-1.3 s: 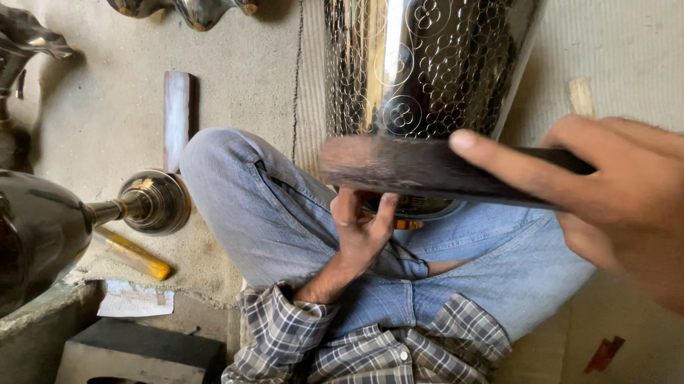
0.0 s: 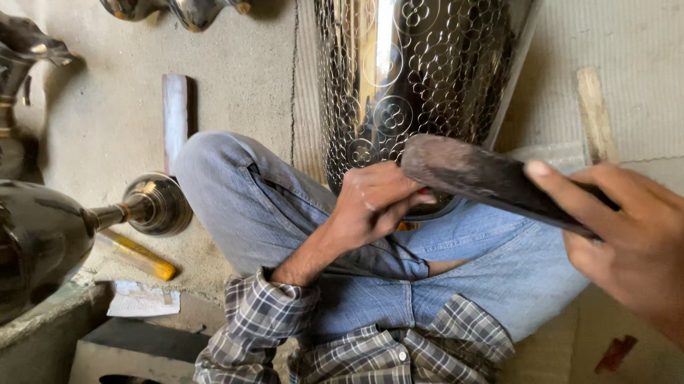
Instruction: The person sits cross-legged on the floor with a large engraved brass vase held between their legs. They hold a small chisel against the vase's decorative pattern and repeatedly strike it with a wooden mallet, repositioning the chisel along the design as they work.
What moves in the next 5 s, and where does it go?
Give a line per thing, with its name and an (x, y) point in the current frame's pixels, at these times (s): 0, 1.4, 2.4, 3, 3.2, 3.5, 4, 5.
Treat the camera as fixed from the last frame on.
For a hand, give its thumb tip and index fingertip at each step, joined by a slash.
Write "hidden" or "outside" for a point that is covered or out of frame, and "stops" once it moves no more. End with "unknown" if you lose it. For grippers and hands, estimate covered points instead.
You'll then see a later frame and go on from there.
dark wooden mallet: (508, 187) (489, 185) (578, 226) (562, 216) (559, 206) (503, 204) (501, 226) (540, 269)
small red and black chisel: hidden hidden (386, 174) (426, 180) (427, 179) (420, 184) (446, 194) (455, 211)
left hand: (420, 193)/(435, 175) (412, 195)/(410, 181) (399, 187)/(404, 164) (422, 188)/(433, 165) (423, 188)/(434, 164) (415, 189)/(430, 170) (418, 186)/(469, 173) (436, 213)/(489, 210)
right hand: (568, 223)/(564, 165) (562, 227)/(513, 169) (548, 249)/(582, 231) (513, 280)/(559, 243) (531, 292)/(601, 242) (520, 283)/(570, 230) (504, 295)/(559, 250) (484, 306)/(541, 274)

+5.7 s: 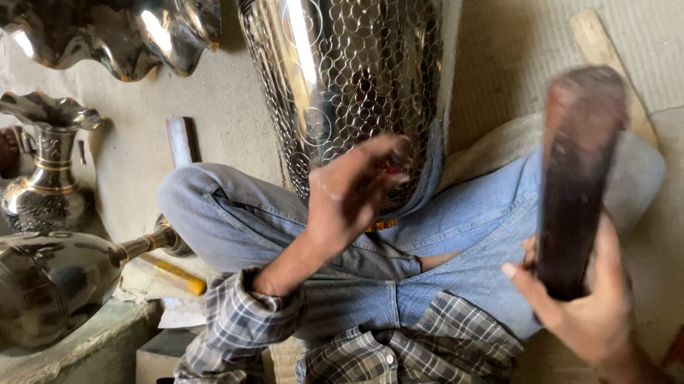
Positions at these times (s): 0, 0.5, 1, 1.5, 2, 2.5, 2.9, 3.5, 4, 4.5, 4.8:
dark wooden mallet: (575, 183) (551, 147) (513, 178) (553, 194) (502, 191) (487, 210) (488, 197) (485, 168) (493, 173) (493, 162) (507, 167)
small red and black chisel: (395, 165) (408, 167) (418, 178) (427, 182) (203, 98) (242, 102) (252, 97) (251, 87) (282, 180) (288, 89) (305, 107)
left hand: (394, 169)/(397, 141) (399, 175)/(407, 154) (392, 179)/(424, 151) (399, 189)/(434, 158) (221, 95)/(177, 74) (255, 101)/(219, 80) (263, 96)/(231, 74) (265, 88)/(225, 57) (305, 181)/(266, 145) (303, 97)/(275, 66) (314, 110)/(291, 84)
right hand: (518, 266)/(579, 202) (566, 238)/(571, 216) (566, 239)/(587, 181) (575, 241)/(615, 200) (469, 233)/(522, 163) (475, 221)/(498, 170) (480, 210)/(503, 160) (478, 194)/(509, 140) (479, 210)/(523, 146) (487, 185)/(503, 139) (503, 180)/(495, 161)

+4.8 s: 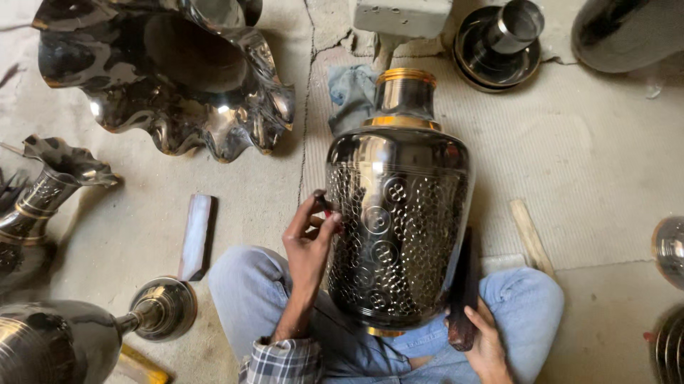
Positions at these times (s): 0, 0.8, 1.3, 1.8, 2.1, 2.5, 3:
dark wooden mallet: (466, 288) (483, 292) (547, 284) (582, 280) (592, 239) (630, 267) (584, 186)
small red and black chisel: (327, 212) (328, 227) (409, 156) (442, 162) (450, 172) stops
left hand: (335, 217)/(319, 192) (340, 235)/(323, 203) (414, 175)/(411, 130) (443, 184)/(458, 136) (451, 186)/(472, 150) (452, 190)/(482, 153) (446, 183)/(469, 150)
right hand: (465, 298)/(456, 280) (464, 338)/(467, 287) (494, 327)/(514, 284) (515, 303)/(529, 307) (538, 274)/(563, 263) (581, 263)/(590, 274) (594, 253)/(594, 204)

